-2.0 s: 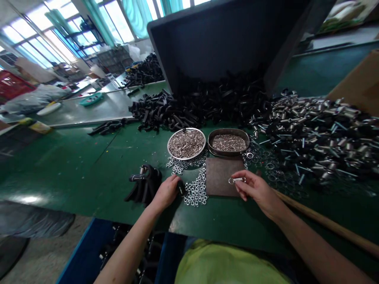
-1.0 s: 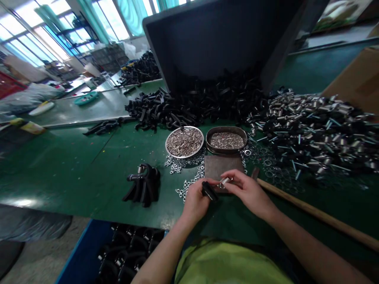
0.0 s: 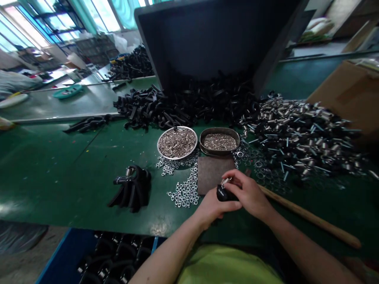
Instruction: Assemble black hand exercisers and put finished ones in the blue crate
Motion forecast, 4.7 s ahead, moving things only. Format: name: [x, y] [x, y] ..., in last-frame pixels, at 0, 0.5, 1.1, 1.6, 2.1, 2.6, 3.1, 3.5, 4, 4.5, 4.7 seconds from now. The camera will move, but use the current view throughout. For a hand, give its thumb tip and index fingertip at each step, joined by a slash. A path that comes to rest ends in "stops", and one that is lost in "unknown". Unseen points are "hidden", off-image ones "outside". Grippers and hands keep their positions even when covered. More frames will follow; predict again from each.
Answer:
black plastic lever handle: [223, 194] [213, 189] [218, 183] [214, 192] [210, 193] [208, 191] [207, 185] [203, 178] [211, 182] stops
steel coil spring: [226, 181] [222, 180] [221, 178] [221, 175] [205, 174] [204, 168] [201, 167] [205, 165] [215, 172] stops
adjusting bolt with black knob: hidden hidden hidden hidden [246, 151] [214, 179] [211, 178] [209, 177] [214, 184] stops
left hand: [241, 205]/[233, 198] [225, 190]/[223, 192] [226, 179]/[226, 188] [212, 173]/[224, 187] [206, 172]/[211, 181] [208, 172]/[210, 180] [206, 172]/[207, 175] [215, 182]/[201, 172] [219, 192]/[209, 176] stops
right hand: [225, 184]/[222, 180] [241, 161]/[241, 163] [224, 179]/[221, 179] [241, 139]/[235, 140] [250, 151]/[246, 145] [216, 178]/[219, 177] [214, 176]/[211, 174] [206, 164]/[207, 168] [183, 140]/[184, 142] [213, 166]/[209, 168] [214, 169]/[210, 170]

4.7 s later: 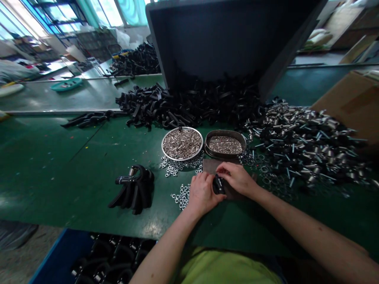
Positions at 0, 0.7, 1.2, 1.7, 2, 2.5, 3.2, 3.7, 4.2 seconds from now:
black plastic lever handle: [217, 186] [220, 187] [214, 181] [211, 192] [214, 192] [222, 186] [221, 187] [221, 186] [214, 179]
steel coil spring: [223, 175] [224, 175] [222, 173] [215, 172] [217, 170] [222, 173] [227, 176] [226, 174] [225, 172]
adjusting bolt with black knob: [221, 186] [222, 190] [214, 182] [206, 175] [210, 175] [216, 181] [224, 189] [224, 188] hidden
wooden-handled hammer: [306, 215] [306, 215] [306, 215] [306, 215] [306, 215] [300, 209] [293, 201] [278, 199] [284, 191]
left hand: [224, 197]/[216, 180] [226, 196]/[221, 175] [227, 186]/[216, 172] [201, 170]/[212, 180] [207, 171]/[216, 178] [229, 196]/[223, 176] [229, 198]/[220, 180] [229, 198]/[221, 179] [226, 185]/[218, 175]
right hand: [221, 172]/[217, 173] [226, 149]/[224, 148] [233, 140]/[228, 141] [223, 176]/[223, 178] [222, 176]/[223, 178] [226, 176]/[229, 176] [272, 192]/[263, 181] [256, 190]/[245, 178] [277, 189]/[265, 176]

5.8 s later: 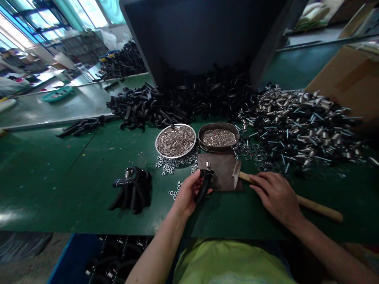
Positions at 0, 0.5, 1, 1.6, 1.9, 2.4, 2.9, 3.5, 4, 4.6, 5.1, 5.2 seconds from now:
black plastic lever handle: [204, 186] [208, 192] [210, 192] [210, 192] [212, 193] [212, 192] [213, 190] [213, 193] [213, 195] [213, 193] [208, 176] [207, 175]
steel coil spring: [208, 166] [214, 167] [215, 167] [218, 169] [219, 167] [218, 166] [220, 167] [220, 170] [221, 171] [220, 171] stops
adjusting bolt with black knob: [204, 172] [206, 174] [208, 176] [210, 178] [207, 176] [210, 178] hidden hidden [211, 180] [210, 178] [204, 170] [203, 169]
left hand: [200, 170]/[205, 174] [205, 176]/[211, 178] [202, 173]/[210, 178] [207, 176]/[213, 179] [202, 172]/[213, 177] [206, 176]/[214, 178] [214, 179]/[220, 177] [210, 178]/[216, 181] [207, 176]/[214, 182] [205, 174]/[215, 180] [213, 180]/[211, 180] [209, 180]/[206, 179]
right hand: [252, 185]/[249, 177] [223, 179]/[216, 176] [220, 179]/[222, 181] [221, 181]/[222, 181] [223, 178]/[223, 181] [225, 176]/[225, 180] [227, 178]/[227, 182] [223, 181]/[225, 185] [223, 182]/[225, 185] [221, 181]/[224, 184] [222, 170]/[223, 172] [221, 171]/[222, 173]

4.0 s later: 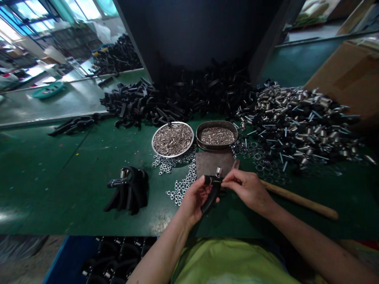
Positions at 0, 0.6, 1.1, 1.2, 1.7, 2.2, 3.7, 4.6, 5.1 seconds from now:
black plastic lever handle: [211, 196] [211, 194] [207, 175] stops
adjusting bolt with black knob: [209, 180] [208, 178] [202, 169] [201, 168] [200, 168] hidden hidden hidden hidden
left hand: [204, 176]/[212, 182] [203, 174]/[213, 180] [211, 180]/[209, 180] [207, 180]/[204, 179] [210, 186]/[214, 182] [208, 178]/[213, 171] [206, 179]/[210, 178] stops
right hand: [222, 182]/[223, 185] [220, 181]/[222, 184] [220, 170]/[221, 171] [219, 171]/[220, 172] [212, 181]/[213, 187] [209, 132]/[209, 133] [215, 188]/[213, 192] [212, 176]/[212, 175] [221, 166]/[215, 166]

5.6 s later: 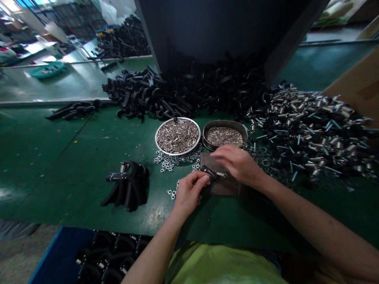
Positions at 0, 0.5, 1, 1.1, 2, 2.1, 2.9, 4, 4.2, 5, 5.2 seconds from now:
black plastic lever handle: [209, 174] [210, 176] [207, 182] [207, 182] [208, 176] [208, 176] [208, 175] [237, 176] [235, 177] [235, 196] [231, 203]
steel coil spring: [221, 174] hidden hidden hidden [222, 174] [221, 175] [222, 174] [232, 152] stops
wooden-handled hammer: [290, 204] [290, 204] [290, 204] [290, 204] [298, 210] [304, 213] [273, 190] [313, 209] stops
black hooked plastic handle: hidden hidden hidden hidden hidden hidden hidden hidden hidden [200, 175] [207, 184]
left hand: [208, 176]/[210, 179] [217, 185]/[216, 192] [206, 189]/[208, 184] [206, 189]/[208, 184] [212, 182]/[204, 166] [212, 182]/[205, 166] [212, 183]/[203, 167] [206, 151]/[209, 150] [173, 110]/[180, 109] [218, 176]/[209, 163] [232, 195]/[215, 176]
right hand: [218, 158]/[210, 156] [218, 183]/[217, 188] [215, 175]/[216, 177] [215, 174]/[216, 177] [252, 190]/[254, 179] [262, 192]/[264, 186] [246, 181]/[236, 171] [230, 174]/[227, 171] [227, 173]/[227, 169] [239, 169]/[233, 174] [232, 178]/[228, 184]

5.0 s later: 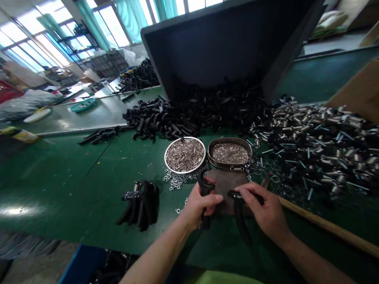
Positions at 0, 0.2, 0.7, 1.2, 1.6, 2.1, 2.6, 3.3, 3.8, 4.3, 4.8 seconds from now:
black plastic lever handle: [240, 217] [236, 224] [229, 222] [220, 219] [222, 226] [225, 234] [228, 225] [231, 226] [227, 216] stops
steel coil spring: [237, 168] [237, 168] [236, 174] [234, 181] [231, 207] [227, 213] [226, 193] [231, 203] [221, 189] stops
adjusting bolt with black knob: hidden hidden [233, 202] [225, 206] [231, 223] [237, 234] hidden hidden [233, 200] stops
black hooked plastic handle: [205, 193] [212, 204] [207, 205] [200, 207] [209, 213] [214, 217] [211, 211] [219, 215] [210, 203] stops
left hand: [222, 195]/[213, 182] [235, 215]/[220, 195] [227, 214]/[214, 196] [216, 216]/[203, 191] [223, 231]/[216, 191] [226, 244]/[221, 192] [231, 222]/[209, 186] [235, 231]/[222, 191] [194, 170]/[193, 166] [189, 163]/[187, 162] [187, 158]/[187, 156]
right hand: [240, 189]/[236, 193] [234, 197]/[232, 204] [233, 184]/[229, 186] [234, 182]/[231, 178] [228, 215]/[227, 213] [220, 214]/[215, 209] [220, 202]/[223, 208] [225, 203]/[227, 203] [213, 173]/[215, 177] [193, 154]/[193, 154] [221, 178]/[218, 180]

